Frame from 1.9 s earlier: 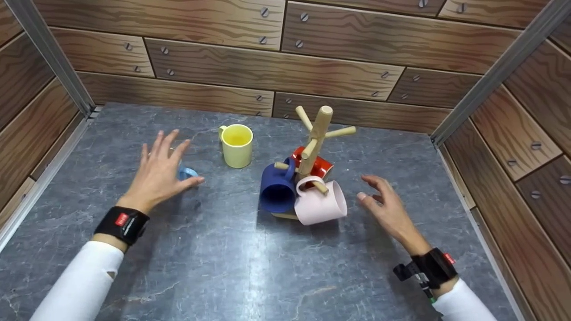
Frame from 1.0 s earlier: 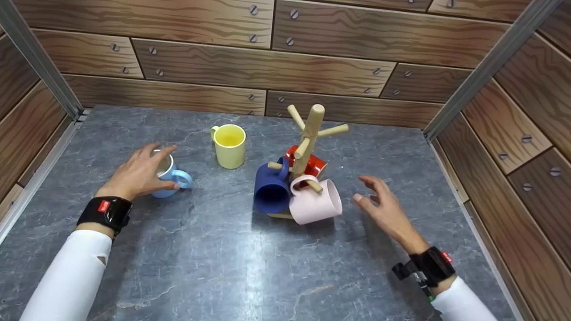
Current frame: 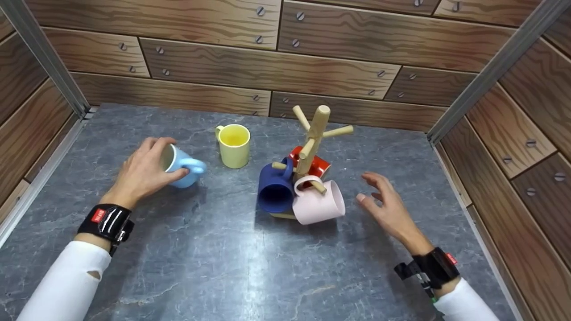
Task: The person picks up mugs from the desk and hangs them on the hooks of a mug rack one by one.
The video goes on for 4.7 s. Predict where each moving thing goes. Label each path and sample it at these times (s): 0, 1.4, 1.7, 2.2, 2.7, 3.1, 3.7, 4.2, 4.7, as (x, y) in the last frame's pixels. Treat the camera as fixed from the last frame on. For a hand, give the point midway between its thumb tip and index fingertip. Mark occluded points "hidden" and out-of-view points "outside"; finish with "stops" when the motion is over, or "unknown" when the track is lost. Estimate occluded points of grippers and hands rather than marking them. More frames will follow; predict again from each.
light blue mug: (181, 167) (257, 183) (269, 185) (274, 188) (279, 183) (282, 174) (286, 170) (289, 167) (292, 169)
left hand: (194, 161) (266, 171) (277, 173) (282, 174) (277, 164) (282, 155) (287, 151) stops
right hand: (366, 187) (339, 184) (321, 190) (306, 191) (314, 181) (320, 171) (324, 166) (326, 163) (328, 161)

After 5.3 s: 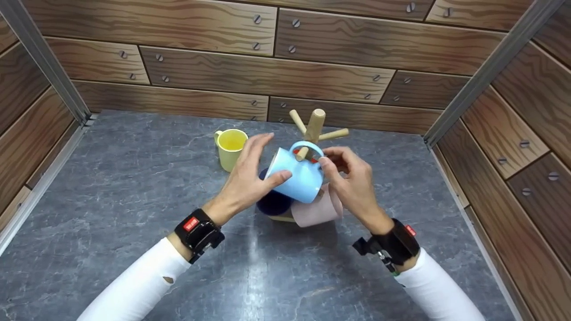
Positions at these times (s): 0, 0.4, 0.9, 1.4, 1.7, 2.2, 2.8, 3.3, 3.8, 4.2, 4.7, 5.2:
light blue mug: (295, 175) (298, 177) (298, 177) (301, 179) (298, 177) (288, 165) (284, 157) (283, 151) (286, 141) stops
wooden mug rack: (311, 137) (311, 137) (311, 137) (312, 137) (311, 137) (310, 143) (309, 150) stops
left hand: (291, 157) (306, 160) (315, 165) (315, 164) (309, 162) (299, 151) (295, 142) (293, 134) (292, 131) (264, 128) (252, 143) (253, 143)
right hand: (331, 160) (352, 146) (347, 138) (348, 137) (349, 140) (348, 149) (344, 157) (335, 161) (333, 158) (357, 159) (362, 178) (360, 183)

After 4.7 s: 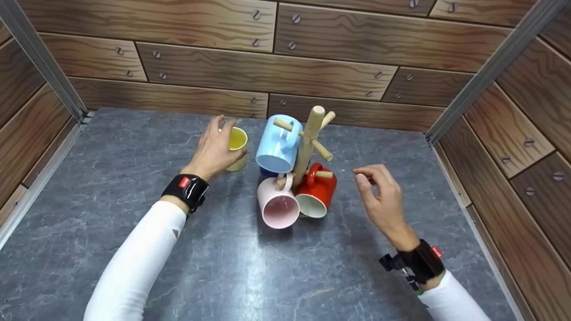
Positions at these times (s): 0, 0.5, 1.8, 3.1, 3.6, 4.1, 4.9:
yellow mug: (236, 149) (236, 149) (236, 150) (224, 123) (240, 119) (278, 135) (306, 166)
left hand: (251, 142) (252, 141) (253, 145) (233, 122) (245, 126) (281, 151) (310, 188)
right hand: (362, 178) (361, 183) (358, 184) (361, 180) (368, 176) (377, 150) (338, 117)

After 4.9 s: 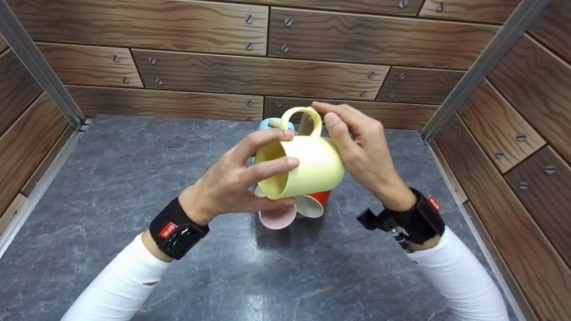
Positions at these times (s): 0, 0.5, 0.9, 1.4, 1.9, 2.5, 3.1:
yellow mug: (300, 166) (300, 177) (300, 182) (302, 189) (305, 182) (300, 179) (299, 179)
left hand: (304, 187) (304, 197) (302, 197) (303, 203) (304, 193) (300, 192) (300, 191)
right hand: (329, 117) (325, 139) (333, 151) (339, 164) (339, 161) (334, 158) (332, 158)

